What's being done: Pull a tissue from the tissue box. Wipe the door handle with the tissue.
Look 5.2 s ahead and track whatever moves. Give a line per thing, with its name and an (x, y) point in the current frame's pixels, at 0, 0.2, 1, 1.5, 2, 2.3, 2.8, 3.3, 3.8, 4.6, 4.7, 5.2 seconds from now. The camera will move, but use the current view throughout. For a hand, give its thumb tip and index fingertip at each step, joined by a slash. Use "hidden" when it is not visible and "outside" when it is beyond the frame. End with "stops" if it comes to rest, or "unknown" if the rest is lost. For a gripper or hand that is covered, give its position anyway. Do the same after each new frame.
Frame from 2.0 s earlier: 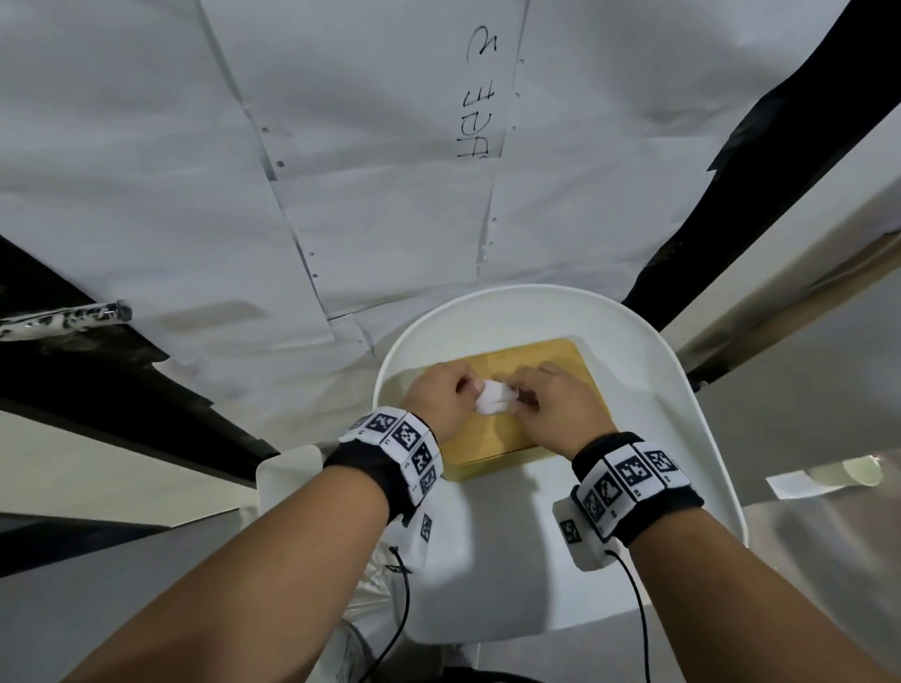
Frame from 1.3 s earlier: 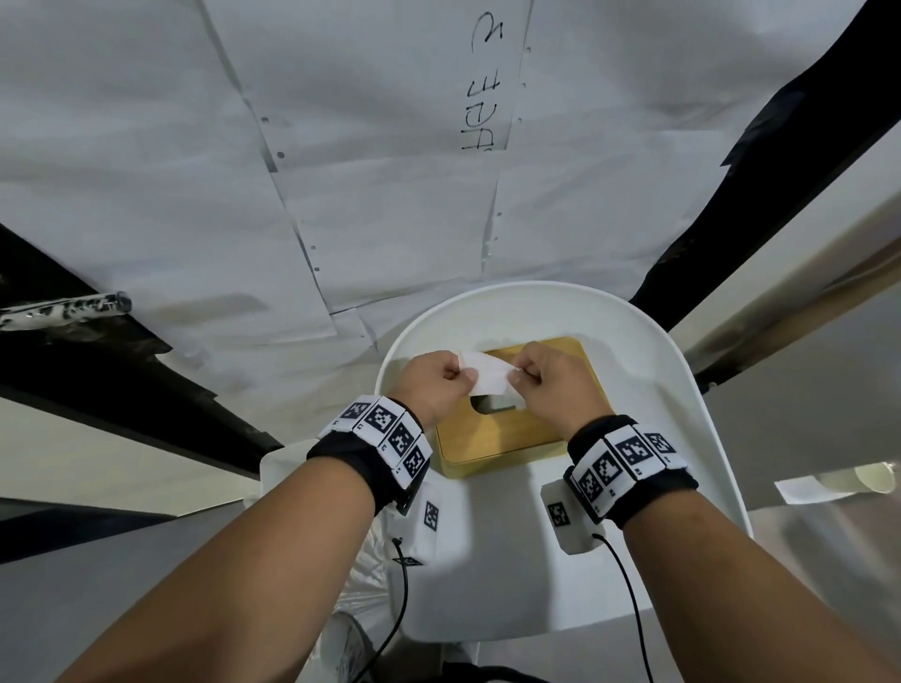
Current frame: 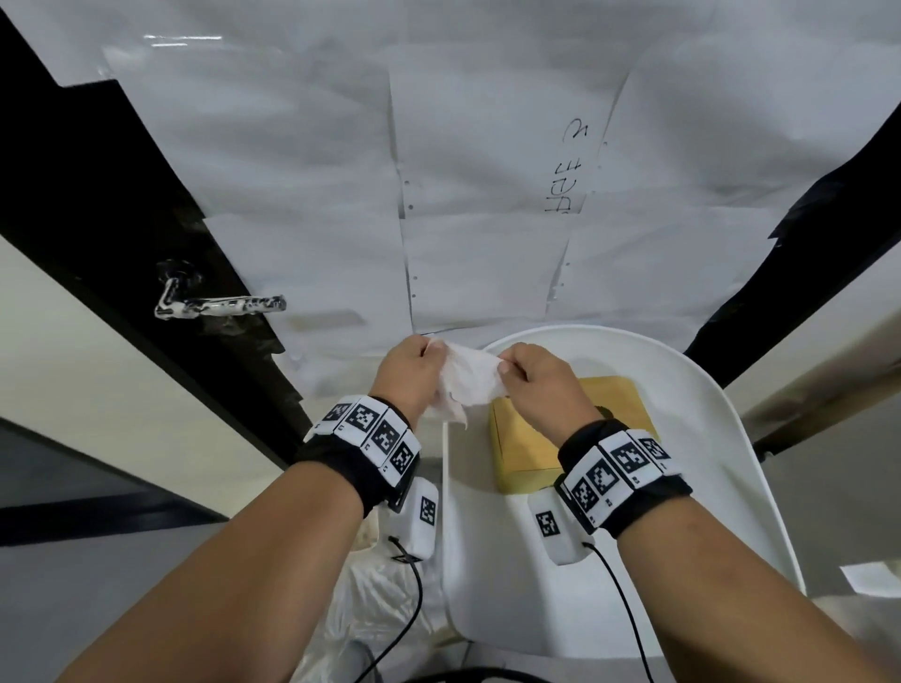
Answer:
white tissue: (467, 377) (431, 370) (217, 360) (247, 338) (246, 309) (248, 311) (264, 309) (276, 306) (282, 309) (244, 293) (254, 290) (265, 306)
left hand: (443, 339)/(448, 358) (402, 329)/(402, 359) (190, 333)/(198, 326) (81, 267)/(2, 256) (81, 257)/(39, 257) (86, 259)/(44, 260) (90, 264)/(44, 261) (93, 267)/(45, 260) stops
right hand: (508, 361)/(498, 369) (473, 347)/(467, 354) (250, 347)/(250, 355) (279, 312)/(259, 315) (265, 296)/(248, 274) (262, 306)/(261, 306) (293, 309)/(267, 298) (306, 300)/(280, 286) (300, 310)/(286, 303) (268, 279)/(252, 282) (279, 274)/(262, 282) (293, 305)/(278, 310)

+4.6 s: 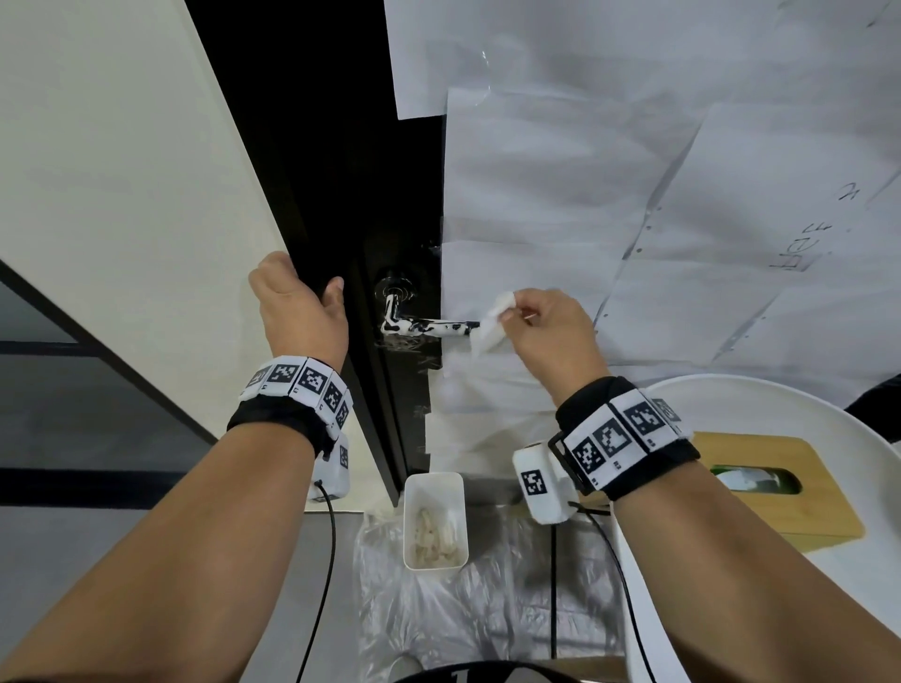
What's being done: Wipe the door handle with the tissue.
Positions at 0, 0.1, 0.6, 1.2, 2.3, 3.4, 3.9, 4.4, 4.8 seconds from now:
white tissue: (491, 323) (496, 321) (486, 333) (467, 338) (480, 332) (471, 328) (480, 334) (454, 333) (439, 330)
right hand: (511, 310)/(494, 312) (519, 306)/(499, 312) (511, 335)/(493, 337) (499, 346)/(480, 351) (516, 350)/(484, 339) (489, 326)/(468, 329) (511, 349)/(491, 349) (490, 342)/(466, 345) (474, 344)/(450, 333)

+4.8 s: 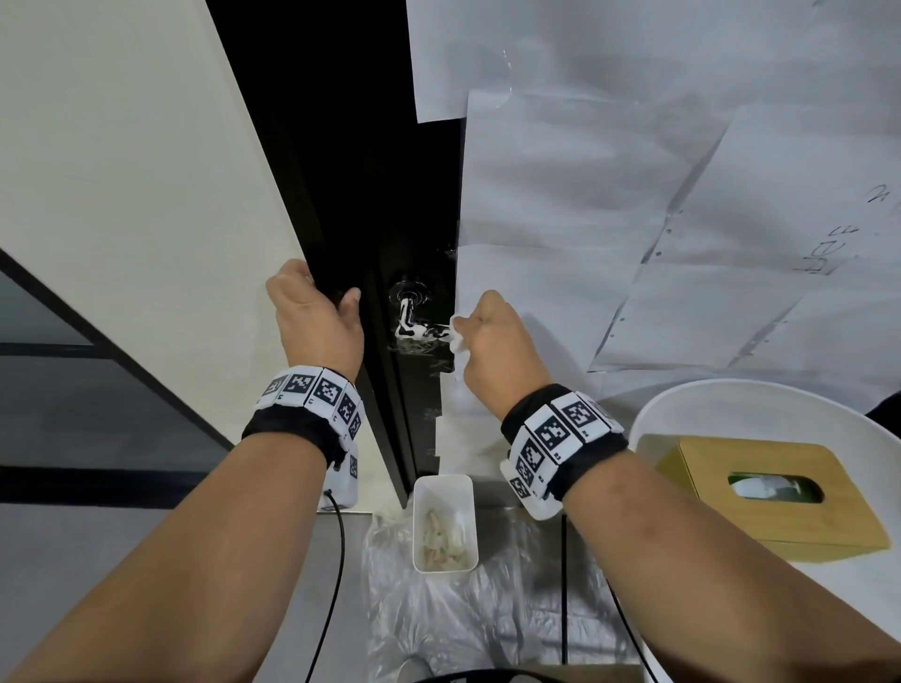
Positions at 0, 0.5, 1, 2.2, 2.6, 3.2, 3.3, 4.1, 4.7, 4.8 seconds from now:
white tissue: (455, 335) (462, 334) (481, 331) (445, 340) (450, 332) (467, 330) (471, 330) (490, 326) (499, 359) (508, 353)
left hand: (353, 294)/(311, 275) (354, 294)/(310, 274) (354, 295)/(307, 270) (362, 305)/(359, 286) (415, 311)/(421, 301) (439, 309)/(446, 321) (442, 311)/(448, 324) (468, 345)/(460, 343) (429, 357)/(441, 322) (433, 356)/(458, 301)
right hand: (490, 349)/(466, 337) (493, 345)/(466, 325) (507, 341)/(476, 316) (473, 343)/(443, 324) (473, 324)/(457, 320) (484, 327)/(496, 299) (484, 331)/(492, 303) (510, 323)/(510, 302) (531, 309)/(511, 294) (526, 305)/(507, 291)

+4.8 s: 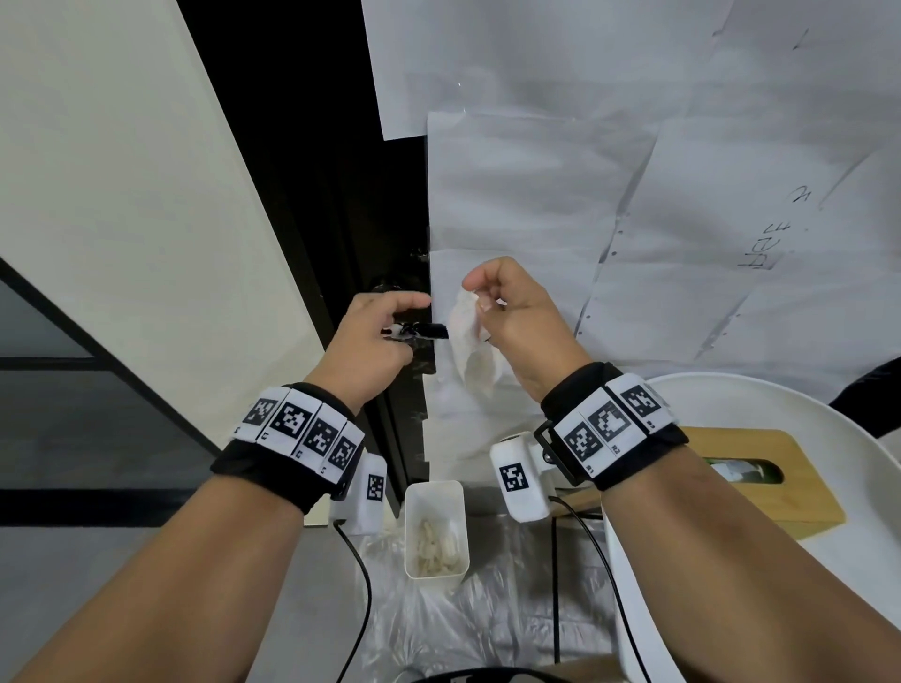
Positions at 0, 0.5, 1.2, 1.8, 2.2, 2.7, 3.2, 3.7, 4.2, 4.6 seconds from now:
white tissue: (472, 342) (453, 337) (442, 370) (458, 328) (469, 328) (464, 325) (453, 321) (473, 321) (466, 323) (429, 324)
left hand: (406, 349)/(427, 298) (430, 328)/(433, 290) (433, 347)/(434, 346) (443, 326)/(444, 317) (465, 329)/(459, 332) (459, 329)/(449, 338) (434, 341)/(435, 345) (450, 351)/(455, 343) (450, 350)/(456, 344) (413, 344)/(413, 339)
right hand: (487, 299)/(467, 286) (502, 307)/(480, 302) (463, 355)/(458, 353) (483, 316)/(478, 304) (482, 323)/(482, 313) (483, 323)/(472, 325) (477, 334)/(476, 333) (507, 339)/(488, 326) (487, 337)/(477, 330) (484, 336)/(478, 339)

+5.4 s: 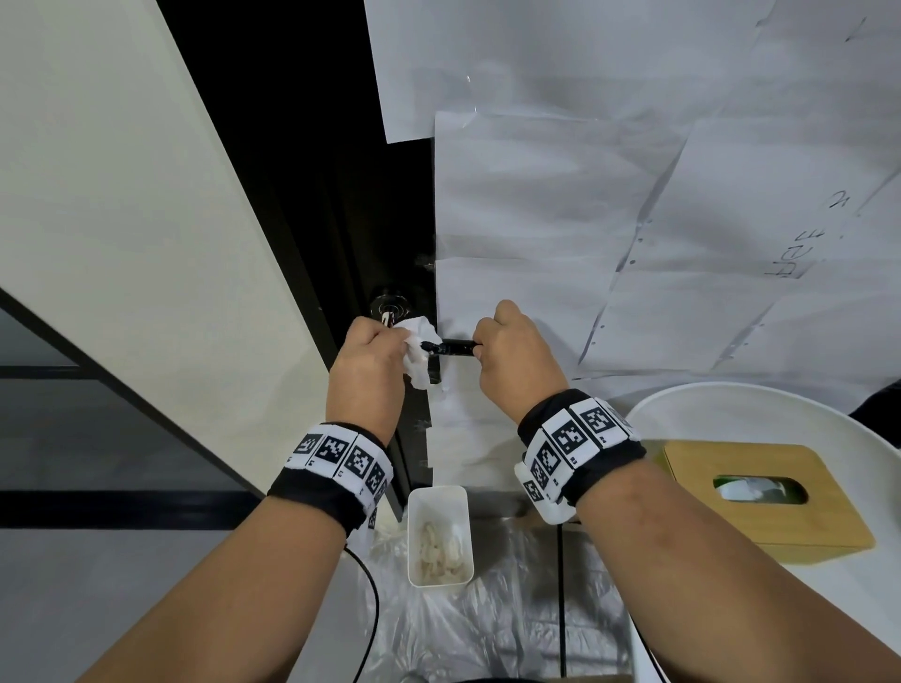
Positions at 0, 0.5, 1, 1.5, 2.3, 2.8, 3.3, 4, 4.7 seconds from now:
white tissue: (418, 349) (428, 338) (436, 404) (455, 356) (403, 353) (457, 332) (456, 333) (365, 358) (380, 346)
left hand: (396, 352)/(404, 337) (416, 358)/(415, 350) (420, 393)/(430, 389) (458, 359)/(456, 358) (396, 352)/(384, 337) (461, 346)/(438, 312) (444, 345)/(432, 341) (350, 358)/(346, 357) (387, 358)/(372, 345)

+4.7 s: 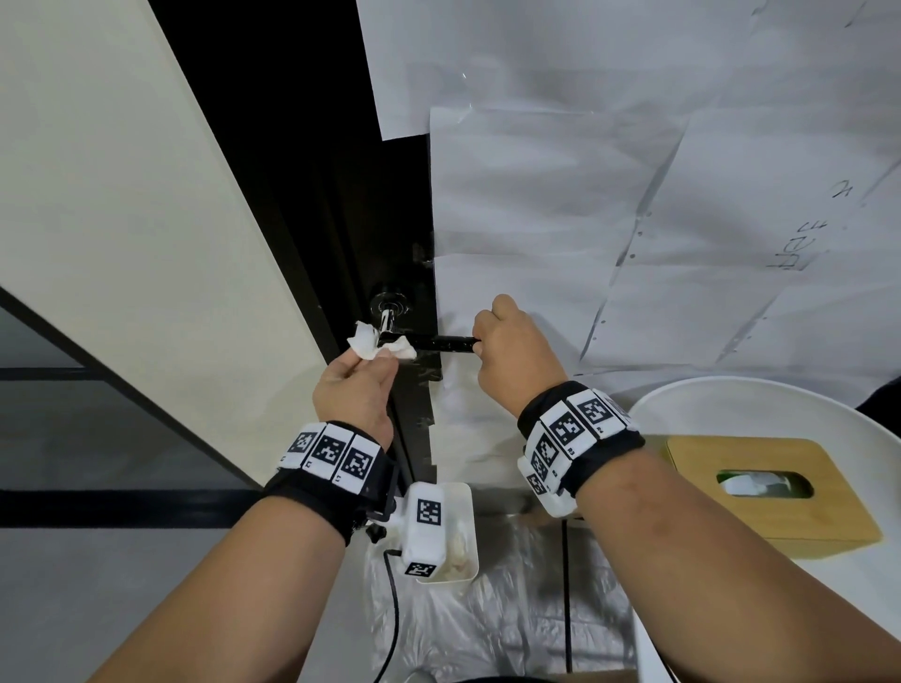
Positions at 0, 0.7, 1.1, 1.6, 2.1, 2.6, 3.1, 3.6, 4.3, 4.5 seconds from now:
white tissue: (380, 344) (440, 335) (468, 340) (452, 347) (385, 321) (385, 314) (383, 336) (386, 309) (401, 339) (392, 324)
left hand: (387, 356)/(373, 343) (432, 340)/(435, 321) (456, 339)/(459, 343) (428, 352)/(447, 337) (368, 329)/(372, 315) (368, 317)/(375, 302) (354, 331)/(391, 328) (369, 303)/(377, 291) (375, 317)/(397, 324) (369, 319)/(377, 303)

